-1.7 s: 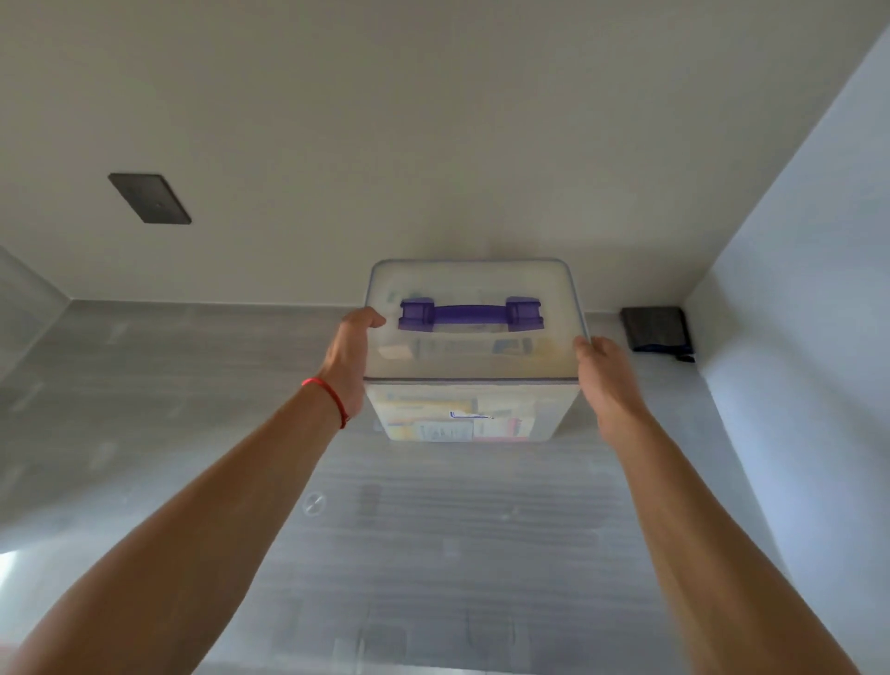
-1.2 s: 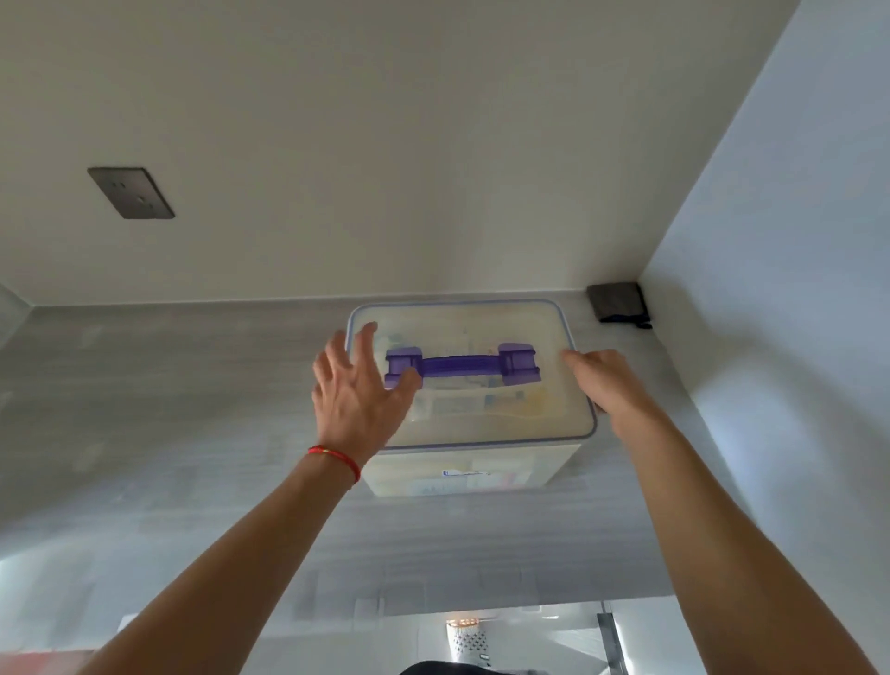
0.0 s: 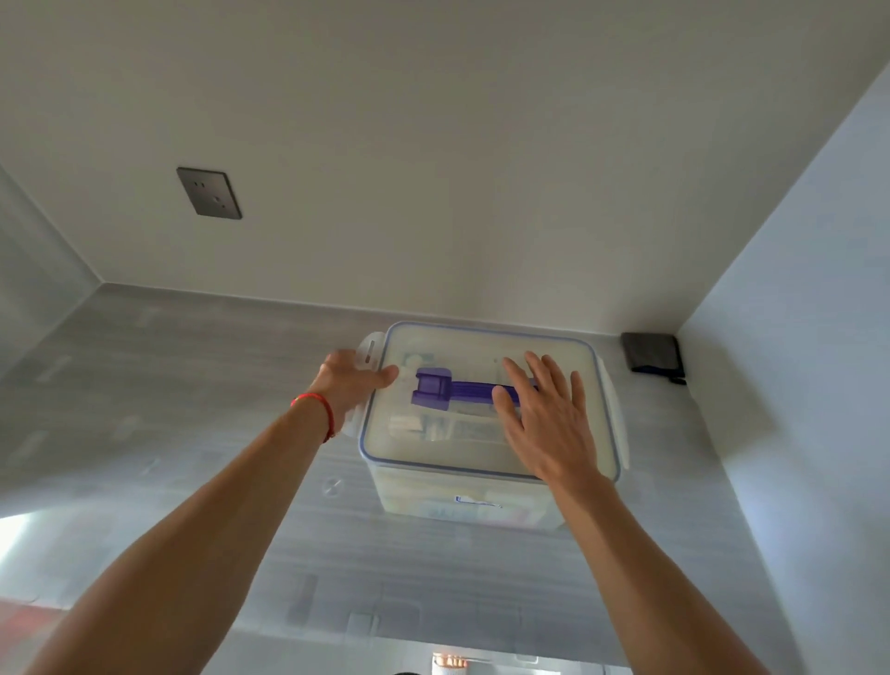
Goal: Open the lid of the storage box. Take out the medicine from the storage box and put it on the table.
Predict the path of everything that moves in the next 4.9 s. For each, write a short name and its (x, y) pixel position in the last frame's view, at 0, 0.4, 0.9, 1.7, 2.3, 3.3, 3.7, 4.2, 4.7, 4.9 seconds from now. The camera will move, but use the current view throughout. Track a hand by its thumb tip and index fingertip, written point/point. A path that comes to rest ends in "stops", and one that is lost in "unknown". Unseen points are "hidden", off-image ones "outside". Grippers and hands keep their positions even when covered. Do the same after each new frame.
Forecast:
clear lid with purple handle: (487, 399) (492, 403) (491, 406) (487, 397) (487, 398) (501, 375) (660, 427) (690, 514) (664, 483) (664, 483)
left hand: (398, 371)/(381, 374) (427, 363)/(411, 326) (425, 365)/(409, 329) (438, 481)/(466, 426) (427, 472)/(458, 418) (379, 351)/(384, 336) (599, 315)/(600, 279) (660, 409)/(679, 404) (518, 374)/(542, 374) (431, 407)/(450, 400)
right hand: (502, 390)/(509, 362) (514, 332)/(520, 343) (507, 316)/(528, 332) (517, 486)/(505, 435) (513, 457)/(497, 417) (620, 412)/(656, 394) (739, 547)/(733, 540) (701, 618)/(714, 636) (681, 580)/(693, 584) (666, 475)/(664, 455)

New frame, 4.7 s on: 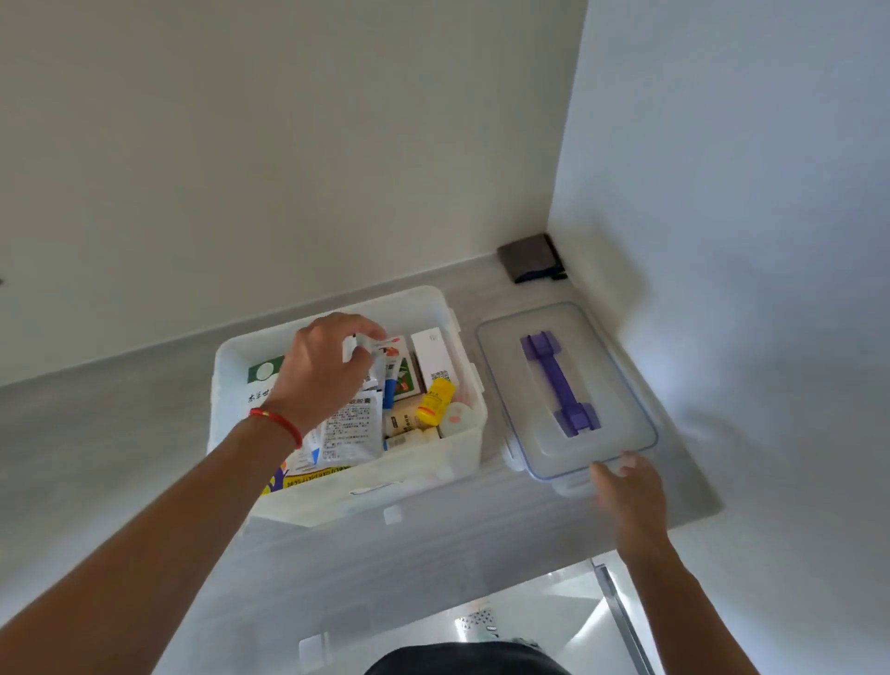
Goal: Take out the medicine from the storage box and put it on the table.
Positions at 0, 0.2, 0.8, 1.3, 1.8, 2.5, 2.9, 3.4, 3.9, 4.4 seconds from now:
bunch of white and blue sachets: (364, 362) (364, 362) (364, 362) (364, 362) (327, 344) (522, 288) (562, 352) (523, 351) stops
bunch of white and blue sachets: (348, 429) (348, 429) (348, 429) (348, 429) (348, 429) (348, 429) (348, 429) (348, 429) (336, 398) (534, 325)
left hand: (359, 349)/(385, 339) (285, 419)/(305, 403) (286, 446)/(283, 427) (299, 411)/(290, 400) (297, 416)/(294, 411) (372, 385)/(364, 353) (422, 354)/(409, 354) (368, 379)/(389, 349) (352, 388)/(345, 363) (380, 369)/(376, 350)
right hand: (593, 471)/(607, 467) (535, 391)/(527, 373) (354, 421)/(379, 388) (373, 369)/(392, 358) (320, 347)/(349, 330) (538, 287)/(551, 270) (572, 351)/(580, 354) (540, 318)/(545, 297) (379, 366)/(375, 348) (545, 337)/(558, 324)

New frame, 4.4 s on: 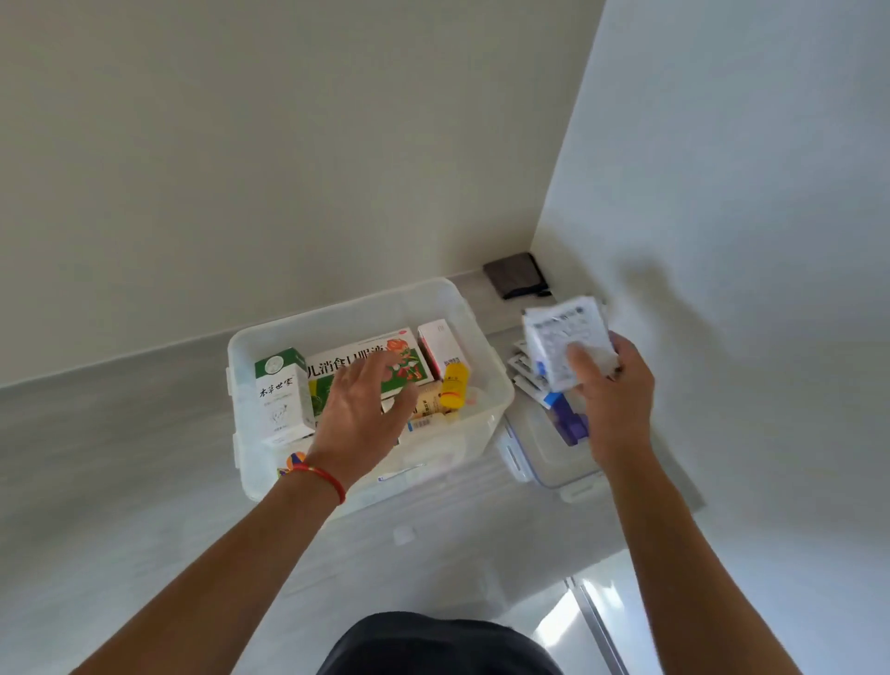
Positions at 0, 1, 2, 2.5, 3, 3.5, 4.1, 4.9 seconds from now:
bunch of white and blue sachets: (569, 341) (576, 422) stops
small white carton with green end: (284, 395) (296, 389) (328, 595) (329, 555) stops
large green and white medicine box: (364, 370) (364, 370) (364, 370) (364, 370) (350, 375) (350, 374) (390, 351) (475, 525)
left hand: (412, 386)/(404, 366) (318, 447)/(306, 363) (375, 618)/(353, 538) (298, 569)/(269, 541) (287, 417)/(264, 384) (280, 420)/(269, 387) (291, 428)/(270, 400) (357, 582)/(376, 521)
right hand: (571, 352)/(581, 340) (470, 359)/(458, 346) (431, 434)/(417, 439) (426, 408)/(413, 411) (354, 415)/(339, 352) (359, 416)/(346, 363) (425, 365)/(402, 332) (506, 581)/(472, 539)

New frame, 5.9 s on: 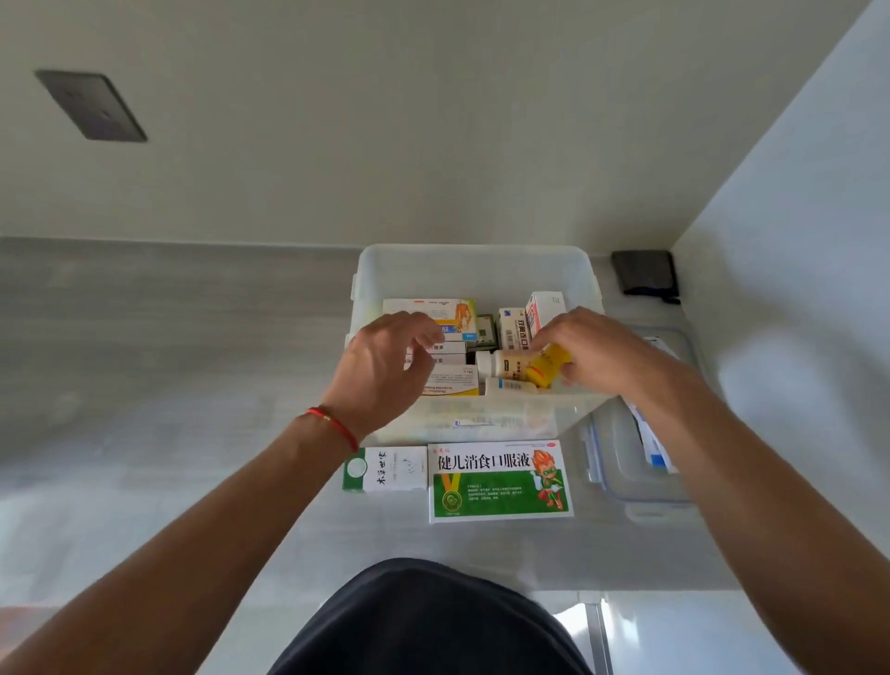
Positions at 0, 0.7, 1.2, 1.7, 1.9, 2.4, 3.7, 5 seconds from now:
small yellow bottle: (548, 363) (625, 476) (588, 485) stops
white medicine box with orange and blue stripes: (431, 317) (431, 317) (431, 317) (431, 317) (431, 317) (426, 311) (489, 493) (489, 493)
white pill bottle with blue-marked label: (510, 387) (510, 387) (510, 387) (510, 387) (510, 387) (510, 387) (510, 387) (476, 373)
white pill bottle with tan label: (506, 365) (506, 365) (506, 365) (506, 365) (506, 365) (506, 365) (506, 365) (526, 481)
left hand: (414, 345)/(433, 340) (446, 361)/(451, 356) (481, 371)/(472, 378) (397, 347)/(410, 331) (376, 352)/(398, 316) (374, 349)/(395, 315) (411, 445)/(426, 443) (469, 411)/(479, 327)
right hand: (566, 368)/(529, 344) (618, 488)/(618, 457) (603, 493)/(592, 457) (556, 435)/(539, 423) (488, 308)/(478, 304) (460, 303)/(471, 279) (529, 426)/(511, 412) (526, 510)/(526, 443)

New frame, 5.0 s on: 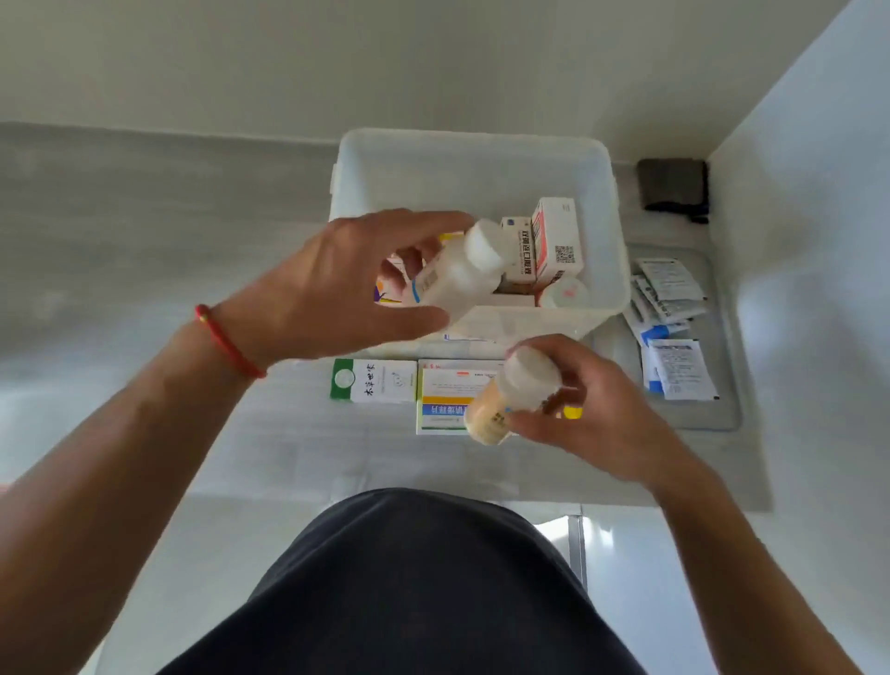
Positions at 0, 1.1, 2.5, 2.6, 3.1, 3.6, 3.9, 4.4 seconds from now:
white pill bottle with blue-marked label: (459, 273) (353, 413) stops
white pill bottle with tan label: (509, 395) (391, 412) stops
white and yellow medicine box with blue figure: (421, 287) (421, 287) (493, 395) (478, 393) (476, 390) (429, 393) stops
yellow medicine box with white stripe: (418, 231) (418, 231) (418, 231) (418, 231) (418, 231) (418, 231) (420, 229) (413, 201)
left hand: (448, 316)/(466, 220) (326, 304)/(351, 294) (458, 372)/(439, 346) (445, 372)/(429, 343) (410, 379)/(427, 346) (362, 234)/(392, 207) (356, 242)/(390, 205) (359, 229)/(388, 203)
right hand: (506, 424)/(513, 357) (451, 313)/(448, 299) (529, 384)/(545, 363) (513, 380)/(520, 369) (512, 387)/(506, 372) (469, 247)/(465, 232) (450, 244)/(453, 244) (444, 210)/(437, 190)

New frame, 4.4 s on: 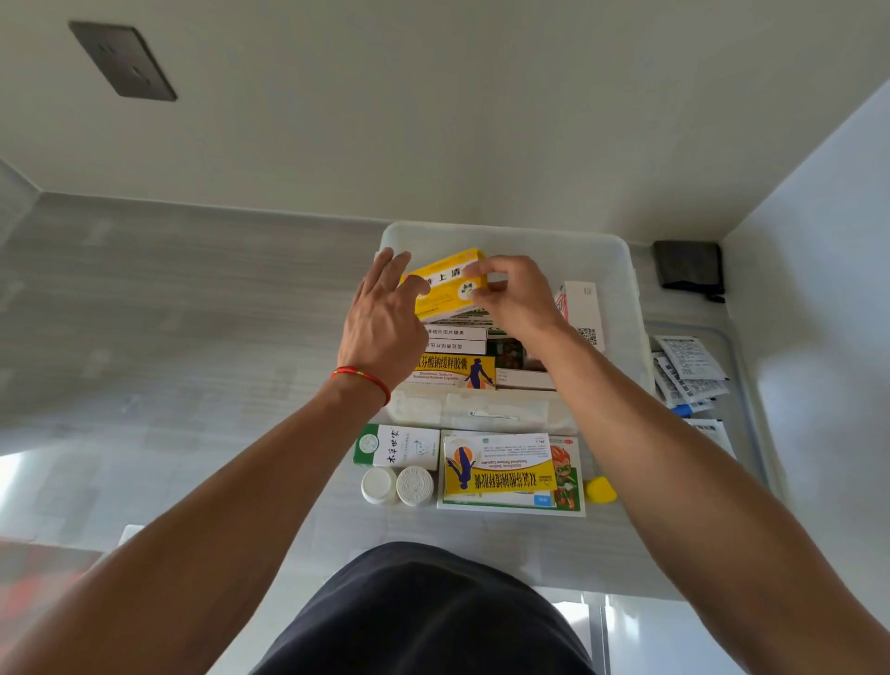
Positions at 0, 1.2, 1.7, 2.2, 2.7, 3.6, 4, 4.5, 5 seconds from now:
yellow medicine box with white stripe: (445, 284) (506, 456) stops
pair of white and blue medicine boxes: (451, 340) (451, 340) (442, 337) (441, 332) (490, 292) (284, 423) (320, 408) (338, 412) (338, 412)
white and yellow medicine box with blue figure: (452, 370) (452, 370) (452, 370) (452, 370) (452, 370) (452, 370) (452, 370) (437, 366) (440, 291)
left hand: (396, 312)/(423, 288) (406, 364)/(423, 368) (368, 327)/(408, 291) (373, 322)/(410, 296) (395, 308)/(394, 257) (249, 428)/(255, 418) (280, 407)/(293, 405) (329, 337)/(343, 304) (394, 287)/(384, 257)
right hand: (473, 293)/(467, 274) (544, 462)/(536, 453) (471, 344)/(469, 315) (460, 345)/(468, 337) (518, 275)/(515, 252) (477, 352)/(466, 343) (479, 357)/(473, 347) (459, 380)/(462, 368) (468, 284)/(465, 277)

